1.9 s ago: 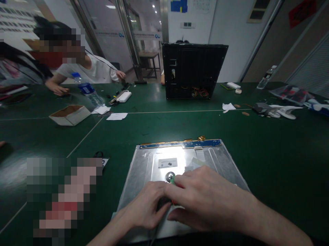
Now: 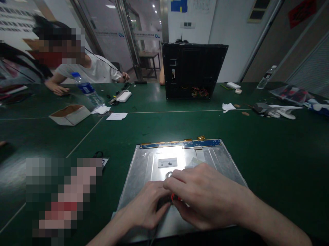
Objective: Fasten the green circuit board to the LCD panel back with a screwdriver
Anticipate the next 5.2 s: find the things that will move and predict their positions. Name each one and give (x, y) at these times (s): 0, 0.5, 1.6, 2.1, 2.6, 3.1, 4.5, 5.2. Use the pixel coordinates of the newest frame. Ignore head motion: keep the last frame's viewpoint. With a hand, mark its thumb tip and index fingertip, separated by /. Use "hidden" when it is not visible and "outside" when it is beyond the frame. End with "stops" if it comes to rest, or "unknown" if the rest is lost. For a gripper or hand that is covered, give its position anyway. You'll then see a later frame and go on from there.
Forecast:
right hand: (178, 207)/(170, 196) (176, 203)/(168, 196) (174, 204)/(168, 195) (174, 202)/(169, 195) (175, 201)/(172, 195) (173, 205)/(168, 194) (174, 201)/(170, 195) (175, 202)/(170, 196)

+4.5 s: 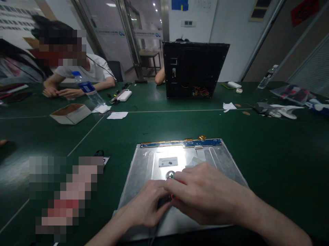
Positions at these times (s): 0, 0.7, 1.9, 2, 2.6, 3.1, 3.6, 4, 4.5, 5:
orange and black screwdriver: (172, 196) (173, 197) (174, 197) (174, 197) (173, 197) (174, 195) (204, 147) (215, 151) (212, 145) (212, 145)
left hand: (171, 202)/(174, 204) (173, 201)/(175, 205) (171, 202)/(170, 207) (170, 202)/(170, 208) (170, 203)/(172, 207) (170, 204)/(172, 206) (161, 174)/(162, 177) (167, 164)/(168, 161) (170, 161)/(168, 165) (196, 164)/(198, 166)
right hand: (175, 200)/(170, 194) (176, 201)/(171, 195) (175, 200)/(172, 194) (175, 200)/(173, 194) (174, 201)/(173, 194) (176, 200)/(176, 193) (200, 155)/(206, 149) (213, 151)/(214, 149) (211, 145)/(211, 143) (214, 146)/(214, 145)

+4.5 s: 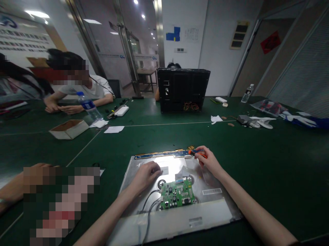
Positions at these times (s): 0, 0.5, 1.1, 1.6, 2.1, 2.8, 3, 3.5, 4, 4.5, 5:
orange and black screwdriver: (197, 154) (198, 154) (198, 156) (199, 156) (208, 146) (207, 152) (207, 155) (200, 160) (198, 161) stops
left hand: (161, 171)/(160, 175) (183, 172)/(185, 173) (189, 180)/(190, 180) (191, 181)/(192, 181) (192, 181)/(191, 180) (192, 181)/(192, 181) (193, 181)/(192, 181) (191, 180)/(192, 181) (190, 180)/(192, 181) (187, 179)/(190, 180) (190, 180)/(191, 180)
right hand: (195, 154)/(196, 152) (198, 154)/(199, 154) (197, 155)/(198, 155) (197, 155)/(199, 154) (204, 146)/(211, 142) (208, 148)/(211, 139) (206, 155)/(212, 140) (199, 163)/(202, 146) (197, 165)/(201, 148) (196, 165)/(199, 149) (194, 167)/(198, 153)

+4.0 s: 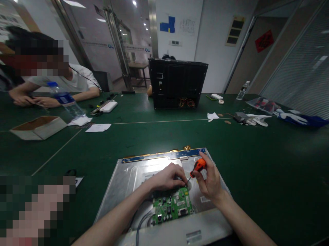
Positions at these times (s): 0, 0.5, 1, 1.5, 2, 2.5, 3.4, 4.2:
right hand: (196, 173)/(201, 153) (196, 173)/(200, 153) (193, 175)/(198, 159) (194, 173)/(198, 159) (195, 173)/(199, 158) (194, 175)/(197, 158) (197, 176)/(197, 160) (199, 176)/(198, 161)

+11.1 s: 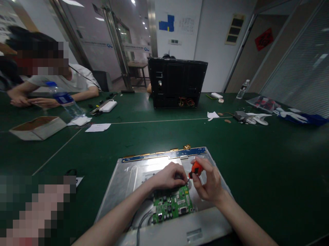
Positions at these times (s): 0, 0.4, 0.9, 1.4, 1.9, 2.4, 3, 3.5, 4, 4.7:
right hand: (195, 175)/(196, 160) (193, 173)/(196, 162) (195, 169)/(195, 162) (195, 169)/(195, 168) (193, 174)/(195, 171) (191, 175)/(191, 171) (197, 173)/(194, 170) (196, 173)/(193, 171) (193, 173)/(193, 171) (195, 175)/(193, 173)

